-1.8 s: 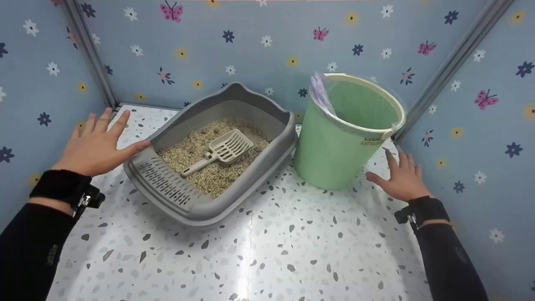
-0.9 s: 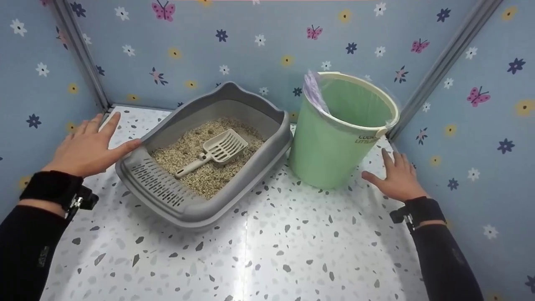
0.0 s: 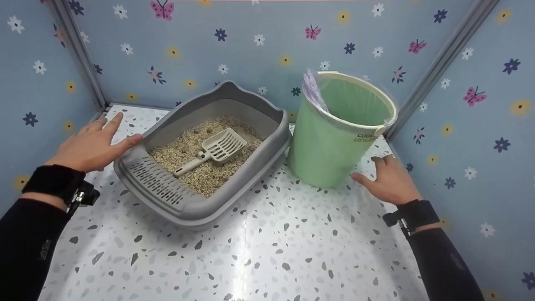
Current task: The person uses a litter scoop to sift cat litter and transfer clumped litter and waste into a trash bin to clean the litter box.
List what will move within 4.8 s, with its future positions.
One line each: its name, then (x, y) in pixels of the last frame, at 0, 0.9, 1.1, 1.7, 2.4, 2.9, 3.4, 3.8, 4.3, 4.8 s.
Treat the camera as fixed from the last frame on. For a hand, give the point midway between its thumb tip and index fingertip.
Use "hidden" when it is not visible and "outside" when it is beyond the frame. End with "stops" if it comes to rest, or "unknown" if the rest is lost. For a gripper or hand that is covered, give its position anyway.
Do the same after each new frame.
gray plastic litter box: (205, 156) (205, 156) (205, 156) (205, 156) (208, 157) (215, 157) (215, 157) (222, 157) (228, 158) (232, 159)
left hand: (124, 121) (132, 126) (134, 128) (128, 143) (132, 152) (142, 163) (146, 159) (156, 166) (162, 173) (169, 178)
right hand: (357, 164) (272, 168) (257, 164) (240, 168) (248, 165) (263, 157) (255, 174) (264, 170) (271, 171) (275, 171)

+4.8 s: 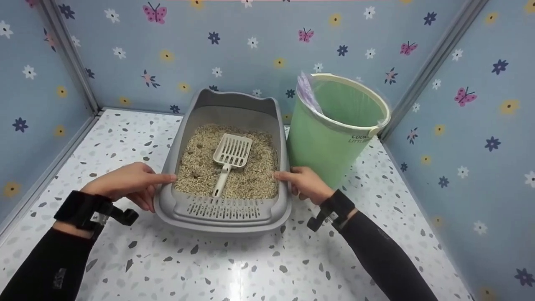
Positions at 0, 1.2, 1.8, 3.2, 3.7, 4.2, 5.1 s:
beige slotted litter scoop: (232, 153) (232, 153) (232, 153) (229, 144) (227, 144) (226, 144) (246, 139)
left hand: (164, 183) (173, 165) stops
right hand: (271, 173) (277, 175) (265, 171) (217, 179) (225, 180) (239, 163) (266, 131)

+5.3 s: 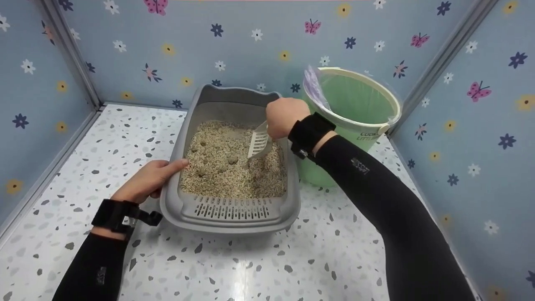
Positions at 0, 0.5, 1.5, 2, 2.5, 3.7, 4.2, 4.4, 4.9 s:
beige slotted litter scoop: (260, 145) (269, 164) (275, 172) (265, 170) (258, 169) (246, 169) (234, 171) (229, 172) (219, 172)
right hand: (272, 121) (254, 124) (269, 133) (270, 136) (265, 144) (256, 147) (243, 151) (238, 153) (229, 156)

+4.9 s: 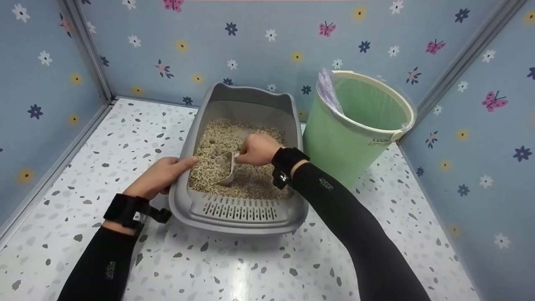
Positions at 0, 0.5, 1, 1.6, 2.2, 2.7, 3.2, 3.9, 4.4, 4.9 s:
beige slotted litter scoop: (227, 171) (223, 170) (221, 170) (219, 170) (214, 166) (212, 165) (212, 163) (212, 158) (213, 153) (214, 147)
bunch of gray litter clumps: hidden (219, 165) (219, 164) (219, 164) (216, 161) (216, 160) (216, 157) (217, 152) (219, 148) (219, 145)

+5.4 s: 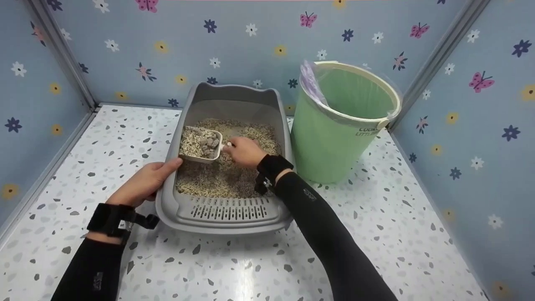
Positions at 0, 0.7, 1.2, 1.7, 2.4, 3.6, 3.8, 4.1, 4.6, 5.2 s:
beige slotted litter scoop: (201, 145) (209, 133) (214, 130) (228, 139) (251, 154) (258, 155) (248, 156) (253, 155) (255, 156) (248, 160)
bunch of gray litter clumps: (206, 143) (212, 131) (215, 127) (230, 137) (252, 151) (257, 152) (248, 153) (252, 153) (255, 154) (248, 158)
right hand: (222, 147) (228, 139) (234, 137) (256, 142) (280, 151) (280, 151) (277, 152) (279, 152) (277, 153) (276, 154)

